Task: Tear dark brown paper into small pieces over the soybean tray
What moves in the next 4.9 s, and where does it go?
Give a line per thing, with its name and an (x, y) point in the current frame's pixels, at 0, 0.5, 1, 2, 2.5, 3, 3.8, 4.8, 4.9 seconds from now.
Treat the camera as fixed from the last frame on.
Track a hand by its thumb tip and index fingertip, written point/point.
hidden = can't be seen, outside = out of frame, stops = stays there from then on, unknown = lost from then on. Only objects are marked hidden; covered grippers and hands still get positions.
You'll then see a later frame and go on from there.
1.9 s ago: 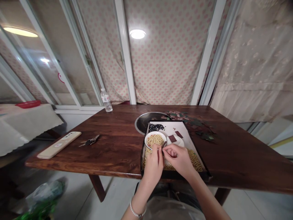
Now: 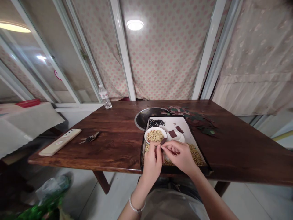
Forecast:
dark brown paper strip: (163, 142) (164, 142) (164, 144) (164, 143) (164, 143) (164, 144) (163, 143) (159, 142) (155, 141)
left hand: (160, 148)/(162, 148) (161, 148)/(163, 149) (162, 149)/(164, 150) (159, 148)/(162, 148) (160, 149)/(163, 147) (161, 150)/(164, 148) (159, 149)/(162, 148) (156, 146)/(159, 148) (153, 144)/(155, 147)
right hand: (165, 148)/(163, 150) (168, 145)/(165, 145) (170, 143)/(167, 143) (165, 150)/(163, 151) (167, 147)/(165, 147) (170, 144)/(167, 143) (165, 151)/(163, 152) (172, 145)/(169, 145) (171, 143)/(168, 142)

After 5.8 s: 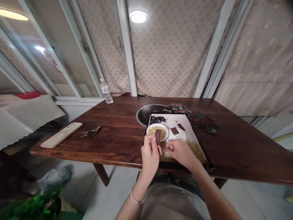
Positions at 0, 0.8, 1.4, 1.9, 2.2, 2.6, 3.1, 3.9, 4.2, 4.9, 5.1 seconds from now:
dark brown paper strip: (158, 136) (166, 138) (167, 139) (167, 139) (167, 139) (167, 140) stops
left hand: (155, 139)/(157, 141) (161, 143)/(164, 143) (163, 145)/(166, 144) stops
right hand: (169, 149)/(167, 152) (170, 142)/(167, 142) stops

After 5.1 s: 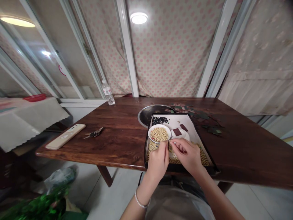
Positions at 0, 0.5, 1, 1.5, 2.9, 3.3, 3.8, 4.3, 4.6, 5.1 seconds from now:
dark brown paper strip: (168, 144) (165, 140) (165, 140) (165, 139) (161, 137) (168, 138) (169, 139) (165, 138) (162, 137) (161, 137)
left hand: (165, 148)/(169, 143) (162, 146)/(165, 143) (162, 145)/(164, 144) (162, 144)/(164, 144) (159, 139)/(160, 140) (165, 142)/(167, 144) (166, 143)/(167, 145) (163, 141)/(164, 143) (160, 139)/(160, 141) (160, 140)/(159, 142)
right hand: (173, 143)/(171, 143) (176, 143)/(174, 143) (182, 142)/(182, 143) (182, 140)/(181, 141) (171, 147)/(169, 148) (170, 145)/(168, 146) (171, 144)/(169, 144) (174, 139)/(172, 139) (169, 138)/(168, 139) (172, 146)/(170, 148)

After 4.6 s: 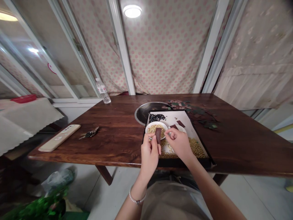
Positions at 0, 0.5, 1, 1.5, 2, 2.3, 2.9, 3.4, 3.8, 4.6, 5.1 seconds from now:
left hand: (156, 137)/(156, 138) (156, 137)/(156, 140) (156, 138)/(156, 140) (156, 138)/(156, 141) (160, 139)/(162, 142) (160, 139)/(161, 142) (156, 138)/(157, 139) (154, 138)/(155, 139) (154, 137)/(154, 138) (153, 138)/(154, 138) (158, 142)/(161, 142)
right hand: (166, 135)/(165, 136) (169, 143)/(168, 145) (169, 145)/(167, 146) (168, 144)/(166, 146) (165, 142)/(163, 144) (164, 141)/(163, 141) (168, 135)/(167, 135) (168, 139)/(165, 139) (164, 150)/(162, 155) (166, 146)/(164, 149) (164, 143)/(163, 145)

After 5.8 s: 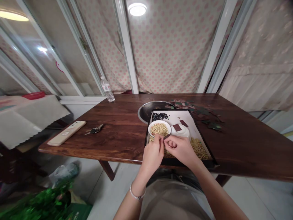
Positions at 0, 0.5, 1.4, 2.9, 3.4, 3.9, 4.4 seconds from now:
dark brown paper strip: (166, 137) (169, 140) (154, 132) (164, 135) (164, 137) (155, 132) (155, 133)
left hand: (162, 140)/(164, 141) (165, 142)/(167, 143) (152, 135)/(153, 135) (160, 140)/(163, 139) (161, 140)/(164, 141) (153, 136)/(154, 138) (152, 137)/(153, 137)
right hand: (167, 144)/(166, 146) (173, 135)/(171, 135) (167, 142)/(165, 144) (166, 141)/(164, 142) (166, 140)/(165, 143) (171, 133)/(170, 134) (168, 139)/(170, 140)

